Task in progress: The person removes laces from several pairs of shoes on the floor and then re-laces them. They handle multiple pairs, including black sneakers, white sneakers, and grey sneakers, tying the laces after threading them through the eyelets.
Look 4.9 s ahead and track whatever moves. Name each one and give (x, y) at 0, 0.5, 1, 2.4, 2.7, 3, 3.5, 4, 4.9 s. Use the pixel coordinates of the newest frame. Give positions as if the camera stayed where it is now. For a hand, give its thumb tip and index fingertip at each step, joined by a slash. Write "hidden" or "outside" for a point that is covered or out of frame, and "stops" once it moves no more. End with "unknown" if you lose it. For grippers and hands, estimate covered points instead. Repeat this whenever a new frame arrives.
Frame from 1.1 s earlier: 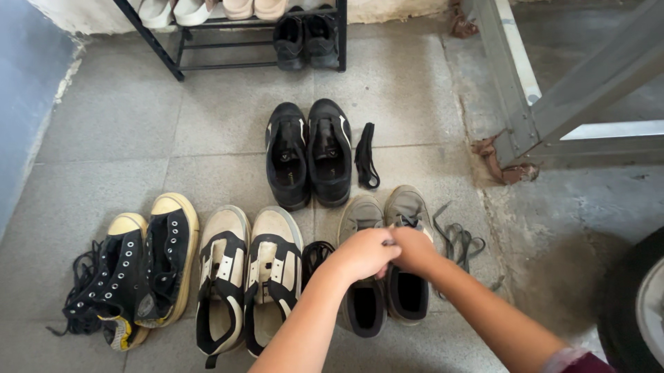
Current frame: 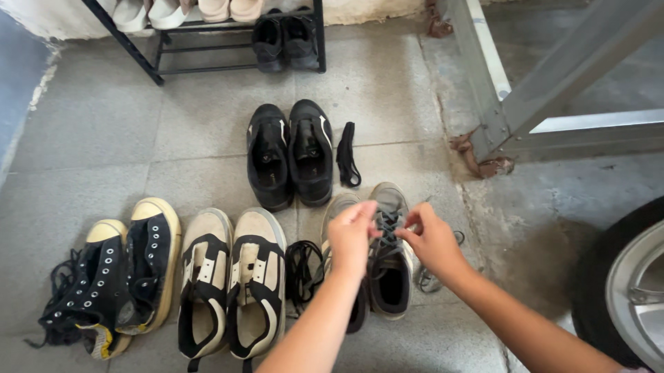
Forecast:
dark grey shoelace of the grey sneaker: (388, 228) (398, 240) (399, 238) (419, 240) (403, 236) (409, 229) (406, 233) (404, 227) (395, 235)
left hand: (375, 207)/(380, 205) (401, 260)/(405, 259) (412, 260)/(412, 264) (418, 224)/(422, 215) (383, 248)/(379, 267) (402, 226)/(394, 231) (401, 237)/(402, 237) (401, 243)/(406, 236) (376, 251)/(379, 242)
right hand: (398, 237)/(412, 225) (416, 269)/(412, 261) (419, 266)/(414, 262) (419, 260)/(415, 253) (427, 235)/(423, 237) (429, 223)/(428, 223) (413, 232)/(406, 226) (413, 232)/(401, 231) (416, 263)/(415, 246)

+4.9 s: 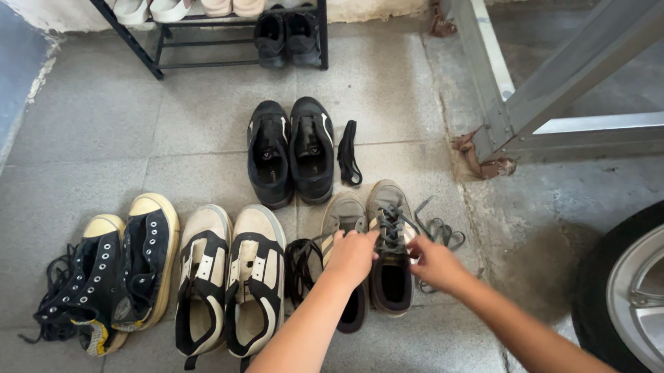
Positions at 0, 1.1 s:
left hand: (373, 250)/(376, 241) (395, 235)/(400, 234)
right hand: (412, 263)/(412, 245) (409, 229)/(406, 225)

